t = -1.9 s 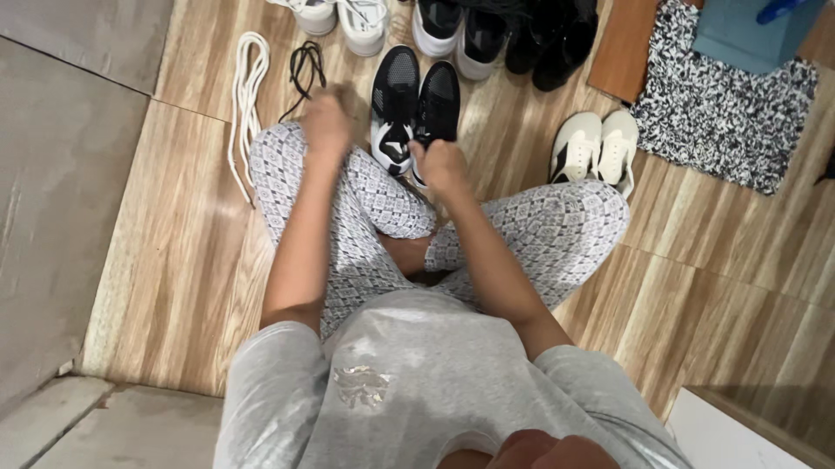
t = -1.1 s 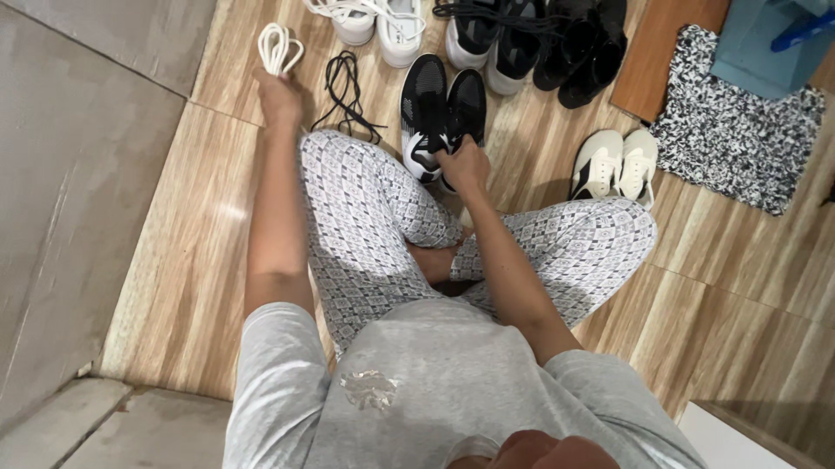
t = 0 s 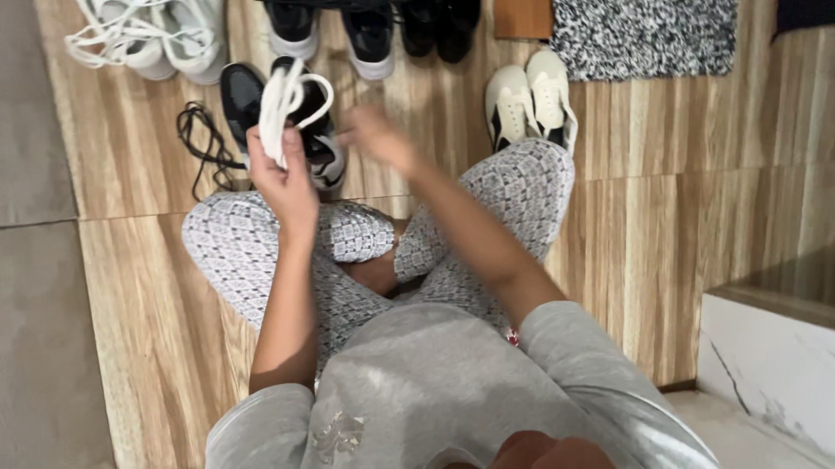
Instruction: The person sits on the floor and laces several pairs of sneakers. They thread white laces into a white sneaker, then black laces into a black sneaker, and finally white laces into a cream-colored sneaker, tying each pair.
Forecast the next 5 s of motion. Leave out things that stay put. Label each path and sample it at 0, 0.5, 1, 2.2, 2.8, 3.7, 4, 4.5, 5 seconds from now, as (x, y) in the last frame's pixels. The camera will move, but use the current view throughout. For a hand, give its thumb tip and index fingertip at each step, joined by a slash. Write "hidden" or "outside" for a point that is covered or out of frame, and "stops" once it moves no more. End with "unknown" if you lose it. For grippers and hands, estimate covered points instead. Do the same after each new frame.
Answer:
white shoelace: (280, 111) (405, 206) (381, 237) (381, 237) (381, 237) (381, 237) (381, 237) (385, 254) (392, 235)
black mesh sneaker: (244, 107) (244, 107) (242, 136) (503, 38) (457, 84) (438, 114) stops
black mesh sneaker: (311, 124) (311, 124) (299, 131) (549, 57) (499, 84) (480, 107) stops
cream sneaker: (510, 108) (512, 105) (500, 76) (370, 113) (370, 108) (344, 132) (325, 126) (326, 133) (330, 136)
cream sneaker: (552, 100) (556, 99) (554, 30) (424, 89) (423, 90) (386, 116) (374, 117) stops
left hand: (291, 131)/(291, 134) (416, 221)/(396, 198) (305, 158)/(261, 157) (525, 84)/(510, 62) (482, 111)/(471, 119) (348, 155)/(322, 130) (323, 159)/(302, 140) (326, 159)/(323, 139) (328, 134)/(322, 124)
right hand: (347, 137)/(354, 132) (524, 147)/(533, 145) (527, 84)/(548, 75) (393, 156)/(406, 124) (391, 158)/(395, 145) (417, 130)/(423, 122) (396, 124)/(399, 115) (355, 206)/(360, 207) (343, 103)/(340, 100)

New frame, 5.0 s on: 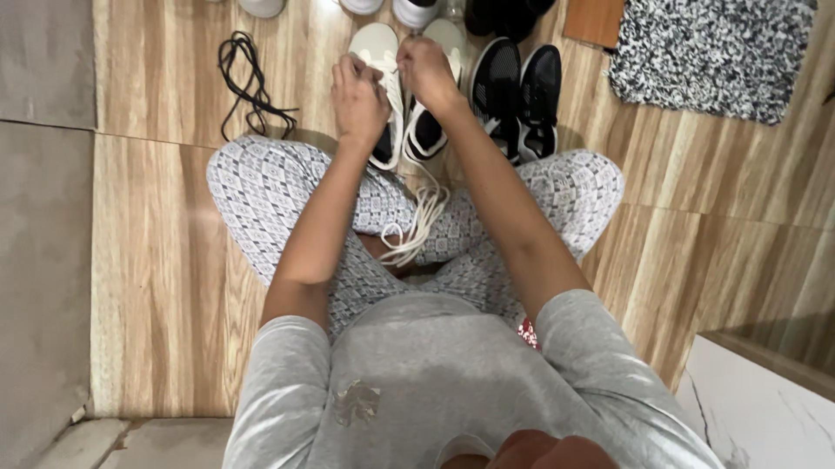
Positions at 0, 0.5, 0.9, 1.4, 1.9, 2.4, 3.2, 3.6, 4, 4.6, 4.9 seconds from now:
white shoelace: (420, 208) (417, 184) (417, 180) (418, 185) (418, 173) (414, 157) (372, 151) (385, 118) (380, 109) stops
cream sneaker: (378, 94) (374, 75) (375, 76) (375, 81) (379, 95) (378, 95) (393, 106) stops
left hand: (381, 90)/(378, 78) (384, 74)/(378, 64) (383, 75)/(381, 66) (383, 79)/(382, 76) (381, 91)/(375, 71) (377, 111)/(370, 66) (385, 117)/(397, 74) (376, 107)/(378, 87) (380, 103)/(380, 86) stops
right hand: (403, 61)/(401, 57) (393, 49)/(393, 45) (393, 59)/(393, 59) (385, 76)/(392, 64) (394, 90)/(388, 80) (377, 84)/(377, 64) (212, 386)/(201, 393) (395, 82)/(390, 73) (394, 97)/(400, 80) (397, 92)/(411, 74) (394, 93)/(413, 81)

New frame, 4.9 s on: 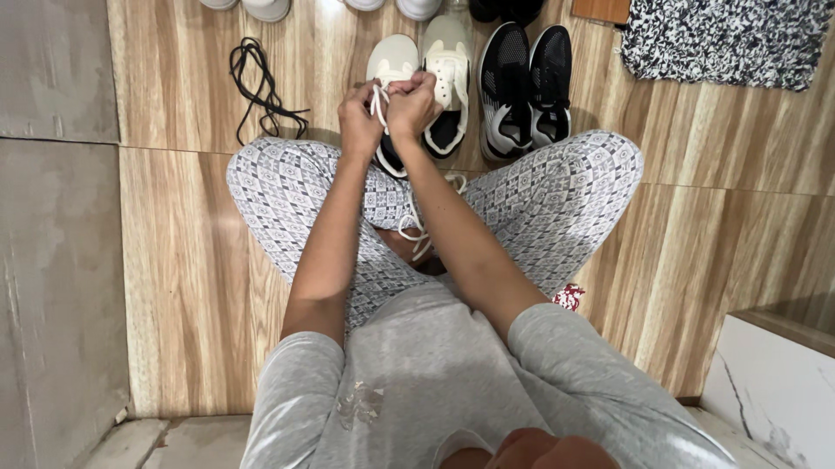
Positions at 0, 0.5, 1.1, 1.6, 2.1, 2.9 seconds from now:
white shoelace: (378, 104) (383, 101) (384, 96) (376, 80) (335, 64) (414, 144)
cream sneaker: (391, 104) (391, 101) (392, 99) (382, 98) (375, 103) (363, 200)
left hand: (384, 99)/(378, 81) (375, 84)/(374, 79) (379, 73)/(374, 72) (340, 51)/(350, 51) outside (390, 102)/(401, 91)
right hand: (395, 89)/(413, 75) (391, 82)/(413, 71) (390, 83)/(408, 67) (395, 88)/(401, 77) (385, 100)/(398, 83) (480, 141)/(464, 139)

